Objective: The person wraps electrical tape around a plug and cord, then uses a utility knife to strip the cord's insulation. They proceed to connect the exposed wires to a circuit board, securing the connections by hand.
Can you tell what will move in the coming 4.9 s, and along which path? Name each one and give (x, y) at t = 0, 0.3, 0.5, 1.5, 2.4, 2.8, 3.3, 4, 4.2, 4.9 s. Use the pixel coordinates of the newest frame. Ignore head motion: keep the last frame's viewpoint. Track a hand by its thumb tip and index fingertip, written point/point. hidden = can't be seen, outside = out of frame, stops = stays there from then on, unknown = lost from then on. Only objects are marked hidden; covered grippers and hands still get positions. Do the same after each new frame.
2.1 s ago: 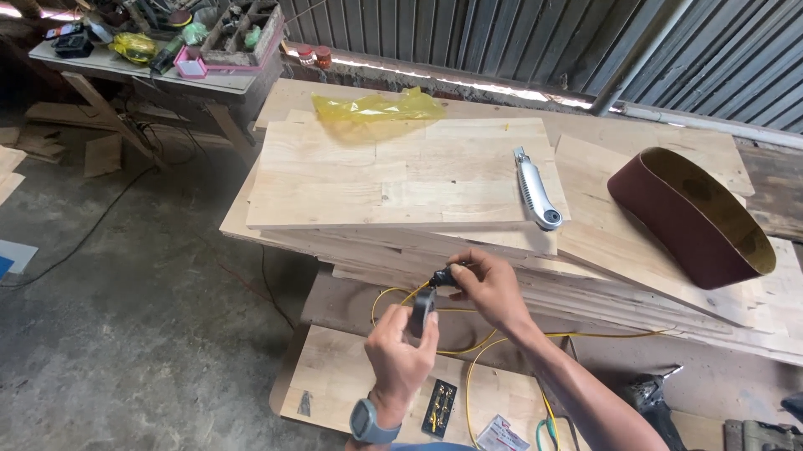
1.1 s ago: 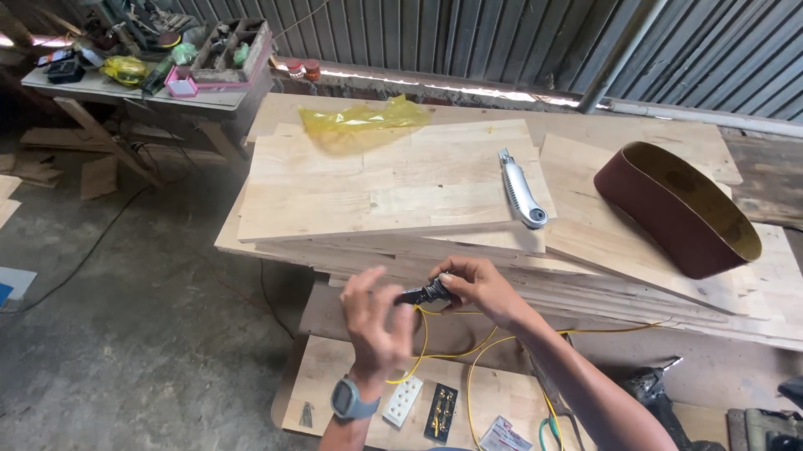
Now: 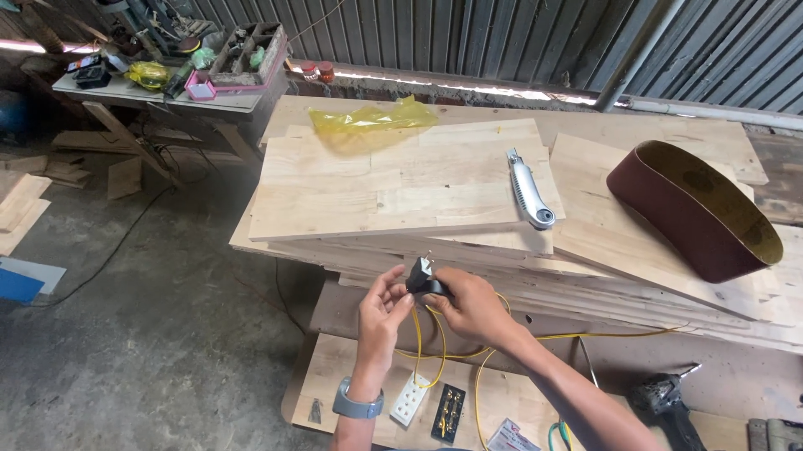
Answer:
black electrical tape roll: (433, 288) (435, 290) (437, 297) (426, 268) (428, 223) (430, 214) (440, 197) (434, 202) (430, 197) (432, 192)
black two-pin plug: (420, 272) (424, 269) (428, 276) (425, 249) (436, 201) (435, 187) (427, 177) (426, 168) (424, 162) (445, 161)
yellow electrical cord: (445, 355) (444, 355) (445, 355) (438, 351) (434, 320) (435, 324) (436, 318) (433, 313) stops
silver utility knife: (529, 193) (529, 193) (529, 193) (529, 193) (529, 193) (529, 193) (529, 193) (515, 180) (515, 189) (486, 194)
left hand: (411, 296)/(405, 268) (415, 294)/(421, 291) (410, 296)/(416, 290) (403, 265)/(410, 264) (408, 217)/(419, 211) (416, 213)/(422, 205) (410, 196)/(415, 192) (412, 191)/(416, 178) (410, 186)/(415, 171) (420, 171)/(431, 158)
right hand: (428, 297)/(430, 291) (431, 295)/(435, 293) (427, 307)/(433, 299) (413, 288)/(419, 268) (433, 232)/(448, 183) (433, 232)/(457, 179) (430, 216)/(453, 169) (525, 193)/(516, 176) (538, 193)/(512, 191) (496, 211)/(480, 182)

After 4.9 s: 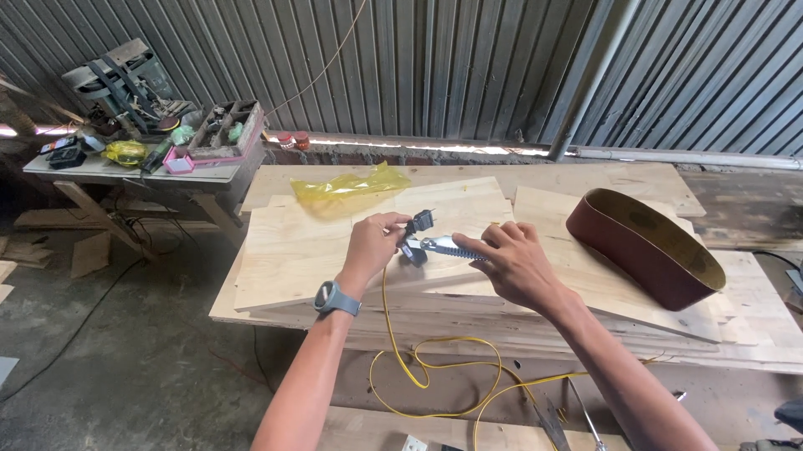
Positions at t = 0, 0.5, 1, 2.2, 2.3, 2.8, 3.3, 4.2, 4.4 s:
black electrical tape roll: (413, 252) (416, 253) (417, 251) (444, 257) stops
black two-pin plug: (422, 222) (418, 218) (427, 214) (474, 239) (473, 241) (480, 213) (457, 194) (454, 241) (455, 248)
yellow electrical cord: (424, 368) (429, 366) (431, 367) (442, 364) (443, 364) (450, 365) (452, 367) (451, 377) (450, 381)
silver utility knife: (462, 249) (451, 243) (454, 241) (487, 263) (488, 264) (493, 259) (489, 231) (497, 238) (497, 238)
left hand: (399, 232)/(409, 219) (417, 234)/(411, 229) (422, 217)/(417, 218) (472, 236)/(473, 232) (470, 235)/(470, 232) (476, 214)/(472, 213) (449, 195)/(450, 197) (452, 257)/(446, 240) (450, 270)/(438, 258)
right hand: (473, 264)/(455, 239) (465, 259)/(448, 238) (465, 254)/(449, 233) (487, 280)/(489, 259) (486, 279)/(487, 259) (493, 279)/(493, 256) (492, 246)/(476, 226) (447, 225)/(445, 227) (457, 250)/(446, 237)

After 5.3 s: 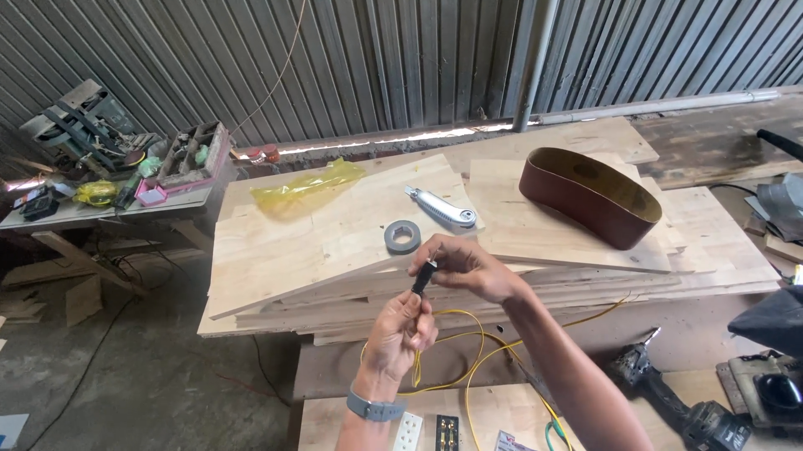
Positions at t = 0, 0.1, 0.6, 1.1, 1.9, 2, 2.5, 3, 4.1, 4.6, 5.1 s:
black two-pin plug: (424, 276) (423, 274) (415, 293) (390, 325) (305, 349) (308, 364) (304, 355) (323, 353) stops
yellow electrical cord: (464, 363) (462, 365) (440, 376) (435, 370) (436, 374) (440, 376) (450, 381) (453, 373) (486, 358) (472, 379) (462, 383)
left hand: (417, 296)/(427, 308) (423, 295)/(433, 306) (408, 310)/(424, 312) (365, 339)/(388, 310) (321, 353)/(308, 347) (311, 360)/(311, 357) (314, 353)/(316, 361) (331, 340)/(307, 345) outside outside (365, 413)/(349, 412)
right hand: (431, 279)/(417, 268) (438, 280)/(407, 233) (420, 295)/(408, 243) (437, 335)/(450, 279) (501, 392)/(496, 377) (507, 390)/(503, 377) (617, 443)/(623, 429) outside (664, 269)/(655, 260) (667, 244)/(662, 237) (560, 306)/(544, 305)

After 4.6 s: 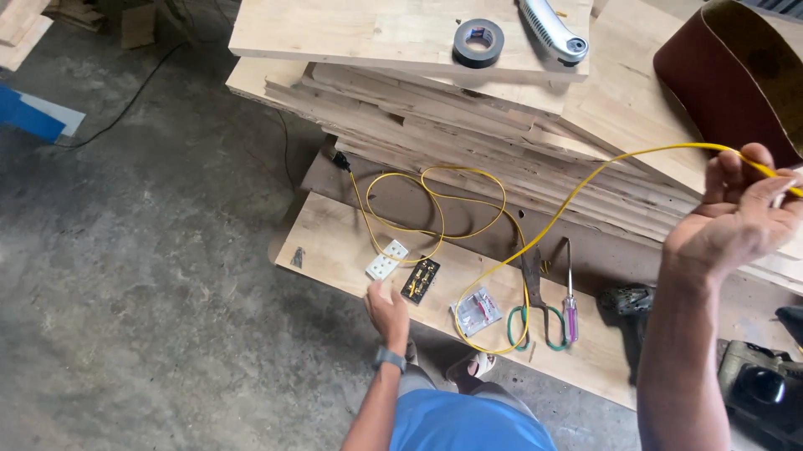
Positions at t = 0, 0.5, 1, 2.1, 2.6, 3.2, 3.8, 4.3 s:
yellow electrical cord: (470, 234) (461, 229) (445, 241) (457, 241) (451, 238) (454, 225) (444, 223) (447, 236)
black socket base with brass contacts: (420, 279) (420, 279) (420, 279) (420, 279) (424, 286) (449, 234) stops
left hand: (392, 290)/(380, 281) (360, 231)/(347, 224) (551, 201)/(559, 189) (436, 302)/(409, 280) (426, 309)/(411, 286) (472, 249)/(469, 246) (414, 237)/(418, 241) (404, 250)/(408, 255)
right hand: (787, 175)/(785, 166) (607, 194)/(589, 188) (522, 200)/(515, 219) (505, 287)/(509, 288) (494, 275)/(483, 275) (474, 253)/(473, 257) (464, 236)/(458, 250) (482, 253)/(480, 262)

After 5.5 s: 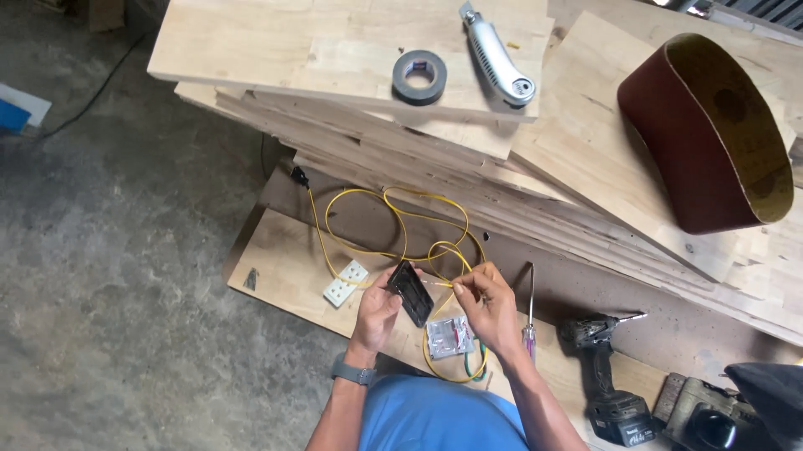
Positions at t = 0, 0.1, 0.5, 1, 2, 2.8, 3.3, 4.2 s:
yellow electrical cord: (414, 238) (418, 237) (439, 227) (441, 223) (438, 218) (433, 224) (430, 224) (439, 221)
black socket base with brass contacts: (410, 293) (419, 295) (473, 282) (480, 286) (526, 296) (553, 292) (544, 284) (632, 282)
left hand: (405, 298)/(409, 264) (396, 294)/(416, 265) (417, 287)/(428, 244) (425, 286)/(429, 246) (450, 305)/(444, 244) (475, 313)/(475, 267) (476, 298)/(471, 262) (475, 275)/(497, 269)
right hand: (454, 287)/(451, 287) (456, 288)/(454, 289) (474, 281)/(471, 282) (474, 278)/(470, 280) (465, 279)/(466, 278) (490, 278)/(484, 289) (477, 279)/(473, 272) (502, 274)/(500, 265)

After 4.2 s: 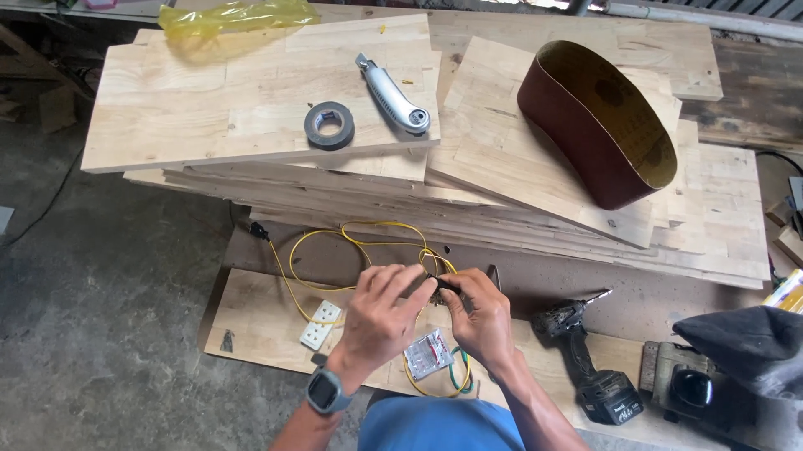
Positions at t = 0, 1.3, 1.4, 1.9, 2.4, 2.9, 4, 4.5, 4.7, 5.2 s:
black socket base with brass contacts: (433, 286) (441, 271) (444, 274) (450, 267) (442, 270) (444, 267) (436, 265) (423, 275) (423, 276) (409, 295)
left hand: (417, 294)/(432, 285) (425, 279)/(432, 295) (427, 280)/(431, 290) (392, 240)/(419, 282) (422, 269)/(418, 282) (402, 247)/(424, 285) (420, 268)/(421, 279) (448, 301)/(406, 236) (437, 289)/(425, 247) (402, 286)/(419, 259)
right hand: (444, 287)/(440, 279) (450, 278)/(444, 272) (453, 276)/(448, 270) (457, 265)/(452, 256) (446, 266)/(443, 256) (449, 267)/(446, 256) (443, 263)/(439, 254) (440, 260)/(438, 249) (438, 259)/(433, 249) (448, 259)/(444, 235)

